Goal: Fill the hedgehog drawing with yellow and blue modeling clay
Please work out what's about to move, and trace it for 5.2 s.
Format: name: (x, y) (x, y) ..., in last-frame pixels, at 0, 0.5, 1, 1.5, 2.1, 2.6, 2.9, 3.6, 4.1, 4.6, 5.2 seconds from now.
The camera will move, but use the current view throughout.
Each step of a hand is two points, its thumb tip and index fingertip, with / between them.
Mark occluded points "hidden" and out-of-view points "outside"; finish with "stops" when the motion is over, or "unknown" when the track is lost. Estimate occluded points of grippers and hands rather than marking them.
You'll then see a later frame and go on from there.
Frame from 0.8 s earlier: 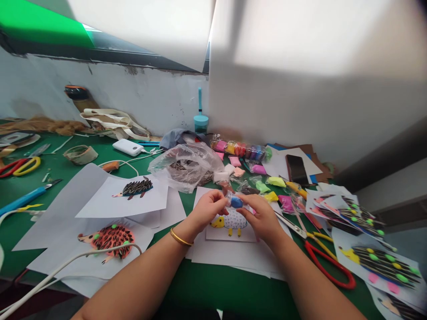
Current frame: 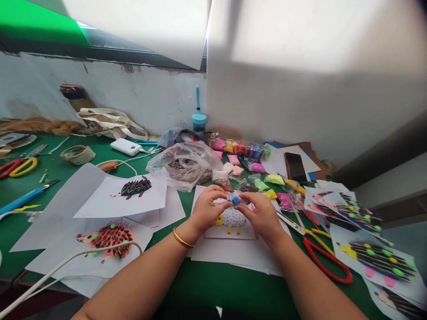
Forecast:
blue clay lump: (235, 200) (232, 199) (231, 201) (229, 196) (229, 200) (226, 197) (228, 202) (235, 205) (226, 196) (223, 190) (233, 203)
small clear clay wrapper: (234, 199) (232, 199) (232, 200) (235, 196) (235, 198) (234, 198) (233, 204) (237, 205) (238, 195) (264, 199) hidden
left hand: (232, 203)/(229, 200) (232, 203)/(231, 200) (235, 206)/(232, 202) (229, 196)/(227, 196) (233, 205)/(232, 200) (229, 201)/(226, 199) (234, 205)/(230, 204) (236, 202)/(229, 207) (230, 199)/(226, 197) (225, 191)/(225, 184) (236, 202)/(232, 193)
right hand: (235, 205)/(238, 198) (236, 207)/(232, 201) (236, 206)/(234, 204) (241, 201)/(241, 200) (239, 203)/(236, 202) (237, 205)/(235, 194) (233, 210)/(230, 197) (234, 208)/(231, 201) (242, 201)/(239, 195) (273, 192)/(266, 179) (234, 210)/(231, 196)

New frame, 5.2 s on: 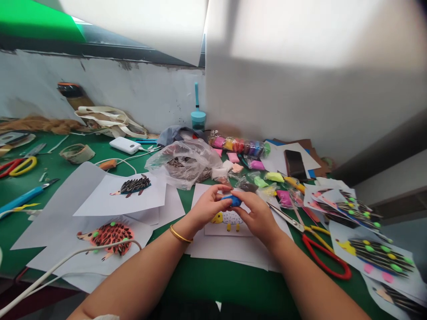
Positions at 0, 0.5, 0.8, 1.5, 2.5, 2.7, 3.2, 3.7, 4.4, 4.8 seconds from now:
blue clay lump: (232, 201) (231, 203) (231, 199) (231, 199) (231, 203) (231, 203) (231, 203) (214, 190) (218, 190) (215, 187)
left hand: (235, 199)/(232, 190) (235, 205)/(233, 200) (233, 205)/(234, 196) (234, 205)/(235, 193) (235, 209)/(232, 203) (231, 207)/(231, 204) (231, 204)/(233, 204) (218, 184)/(220, 184) (222, 189)/(224, 184) (215, 181)/(217, 180)
right hand: (234, 207)/(230, 193) (236, 207)/(233, 192) (236, 203)/(232, 195) (235, 202)/(236, 197) (235, 204)/(234, 200) (234, 204)/(234, 201) (234, 202)/(236, 202) (244, 193)/(243, 191) (245, 193)/(243, 187) (248, 191)/(244, 183)

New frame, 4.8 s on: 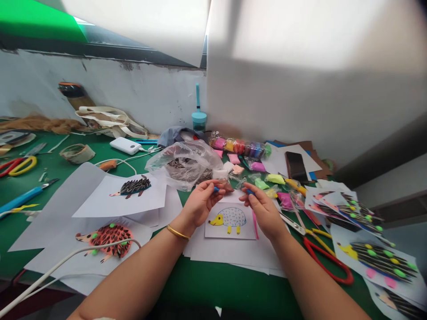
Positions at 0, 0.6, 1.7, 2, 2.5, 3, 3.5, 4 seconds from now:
small clear clay wrapper: hidden hidden hidden hidden (265, 199) (262, 194) (241, 200) (238, 201)
smaller blue clay piece: (249, 191) (246, 199) (235, 201) (233, 203) (227, 198) (228, 197) (229, 199) (233, 201)
left hand: (216, 183)/(218, 182) (212, 197)/(218, 188) (216, 196)/(222, 194) (225, 199)/(226, 195) (230, 201)/(229, 199) (230, 200)/(230, 196) (232, 203)/(233, 195) (234, 205)/(234, 200)
right hand: (249, 194)/(244, 185) (240, 201)/(238, 192) (236, 204)/(235, 199) (235, 205)/(234, 201) (275, 198)/(263, 183) (263, 199)/(258, 190) (241, 209)/(239, 192) (236, 212)/(231, 198)

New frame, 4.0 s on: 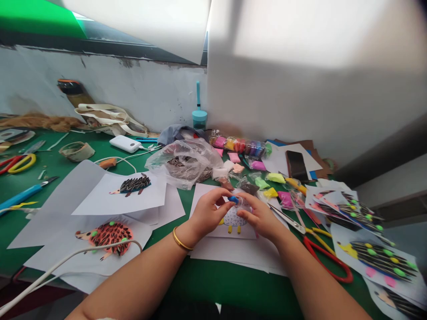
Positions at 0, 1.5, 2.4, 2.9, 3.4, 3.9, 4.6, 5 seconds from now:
blue clay lump: hidden hidden hidden hidden (214, 199) (212, 189) hidden hidden
small clear clay wrapper: (239, 200) (239, 205) (237, 205) (237, 209) (263, 197) (285, 187) stops
smaller blue clay piece: (234, 199) (239, 205) (236, 207) (237, 210) hidden hidden hidden hidden
card with yellow-headed hedgehog drawing: (231, 221) (231, 221) (231, 221) (231, 221) (231, 221) (230, 214) (238, 226) (236, 224)
left hand: (235, 203)/(234, 198) (238, 211)/(239, 204) (233, 203)/(233, 189) (234, 204)/(236, 192) (215, 187)/(214, 188) (215, 192)/(214, 191) (219, 200)/(219, 198) (217, 198)/(215, 196)
right hand: (236, 211)/(232, 196) (236, 215)/(231, 199) (239, 204)/(236, 201) (238, 203)/(238, 209) (278, 188)/(272, 184) (257, 200)/(246, 193) (245, 206)/(241, 209) (245, 206)/(241, 208)

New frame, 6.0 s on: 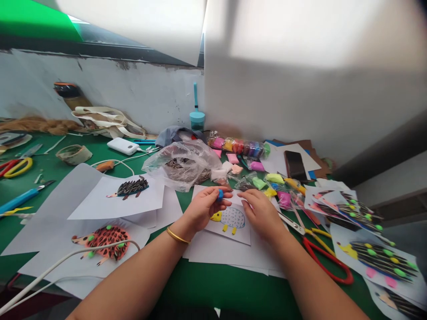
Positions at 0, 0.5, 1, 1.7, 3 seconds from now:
blue clay lump: (220, 195) (230, 202) (225, 195) hidden hidden
pink sculpting tool: (254, 229) (254, 229) (254, 229) (267, 227) hidden
left hand: (222, 189)/(227, 190) (234, 200)/(236, 196) (228, 194)/(227, 192) (219, 187)/(216, 189) (235, 197)/(258, 193)
right hand: (244, 201)/(237, 196) (235, 206)/(230, 202) (255, 194)/(252, 197) (260, 208)/(257, 210) (219, 244)/(217, 196)

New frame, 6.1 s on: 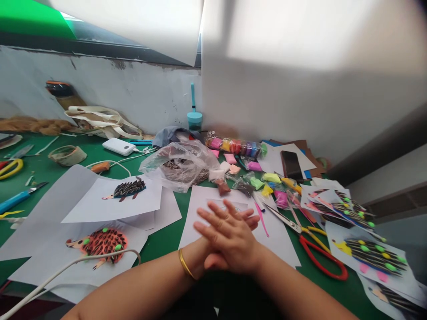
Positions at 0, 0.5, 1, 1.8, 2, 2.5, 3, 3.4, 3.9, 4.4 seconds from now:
blue clay lump: hidden hidden (229, 220) (228, 204) (229, 204) (232, 202) (227, 200) (230, 205) stops
left hand: (220, 200)/(235, 190) (223, 203)/(242, 197) unknown
right hand: (204, 269)/(193, 227) (209, 256)/(198, 219) (215, 233)/(213, 196) (228, 212)/(228, 195) (229, 212)/(227, 195) (233, 205)/(227, 201) (227, 211)/(227, 192) (228, 208)/(225, 209) stops

